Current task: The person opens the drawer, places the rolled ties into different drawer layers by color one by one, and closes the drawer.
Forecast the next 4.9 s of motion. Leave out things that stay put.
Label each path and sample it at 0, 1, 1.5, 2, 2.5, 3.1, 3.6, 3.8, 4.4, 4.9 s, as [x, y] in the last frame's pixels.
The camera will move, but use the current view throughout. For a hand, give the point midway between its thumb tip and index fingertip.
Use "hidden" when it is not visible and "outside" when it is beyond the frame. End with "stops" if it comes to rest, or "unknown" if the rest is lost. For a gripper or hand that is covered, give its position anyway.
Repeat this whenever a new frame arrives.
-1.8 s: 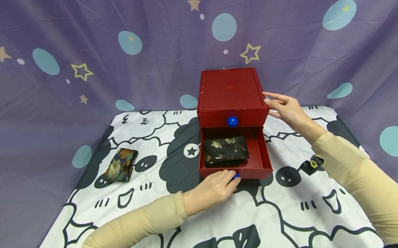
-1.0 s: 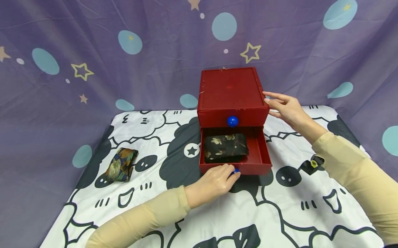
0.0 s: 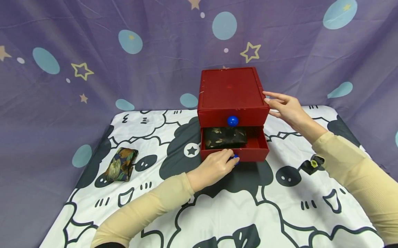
red drawer with blue knob: [235, 154] [234, 144] [234, 141] [233, 139] [233, 137] [233, 134] stops
left hand: [232, 159] [232, 150] [232, 146] [231, 142] [231, 139] [230, 138] [230, 137] [229, 137] [228, 145] [228, 150]

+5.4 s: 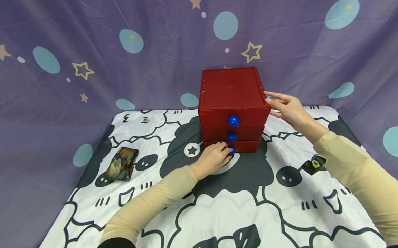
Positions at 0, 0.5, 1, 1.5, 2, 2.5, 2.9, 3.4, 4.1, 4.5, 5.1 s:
red drawer with blue knob: [232, 147] [232, 147] [232, 146] [232, 146] [232, 147] [232, 147] [232, 148] [232, 154] [233, 161] [233, 165] [233, 169]
left hand: [227, 152] [227, 152] [228, 151] [228, 151] [229, 151] [228, 152] [228, 154] [229, 159] [230, 167] [229, 170] [230, 174]

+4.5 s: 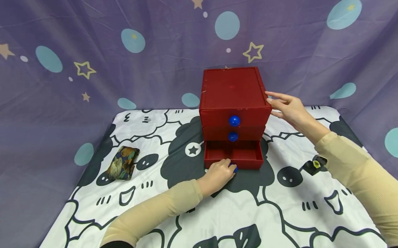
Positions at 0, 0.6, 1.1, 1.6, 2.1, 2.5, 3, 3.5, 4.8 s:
red drawer with blue knob: [234, 165] [234, 169] [235, 173] stops
left hand: [230, 170] [230, 174] [231, 179] [231, 180] [229, 182] [228, 182] [219, 179] [206, 173] [168, 158]

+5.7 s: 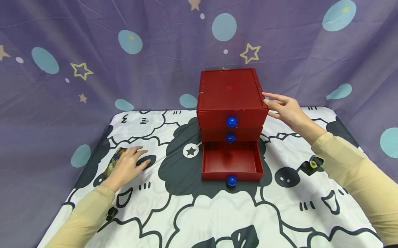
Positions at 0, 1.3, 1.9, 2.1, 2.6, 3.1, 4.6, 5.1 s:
multicolored patterned rolled tie: [120, 164] [120, 164] [122, 165] [122, 165] [121, 166] [122, 166] [126, 163] [135, 161]
left hand: [144, 156] [122, 154] [118, 154] [119, 154] [120, 155] [120, 157] [125, 152] [136, 150]

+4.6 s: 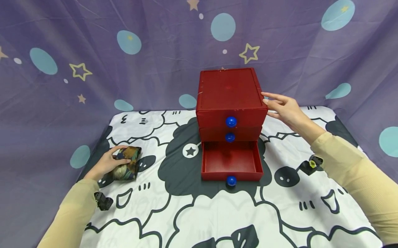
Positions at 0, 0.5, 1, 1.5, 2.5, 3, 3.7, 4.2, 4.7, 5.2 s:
multicolored patterned rolled tie: [126, 163] [135, 161] [146, 159] [155, 158] [176, 159] [187, 160] [199, 162] [209, 162] [215, 161] [220, 160]
left hand: [125, 153] [135, 150] [148, 148] [158, 147] [180, 147] [190, 148] [202, 151] [212, 151] [217, 150] [220, 149]

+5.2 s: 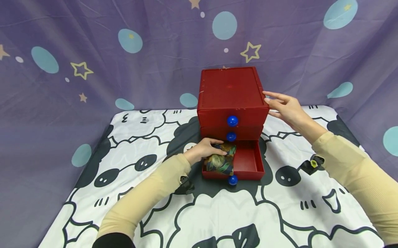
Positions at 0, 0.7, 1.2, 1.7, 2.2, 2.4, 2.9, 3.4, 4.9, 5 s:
multicolored patterned rolled tie: [221, 159] [226, 158] stops
left hand: [221, 148] [220, 146] [221, 148] [222, 149] [221, 150] [220, 150] [219, 152] [220, 156] [233, 178] [234, 179]

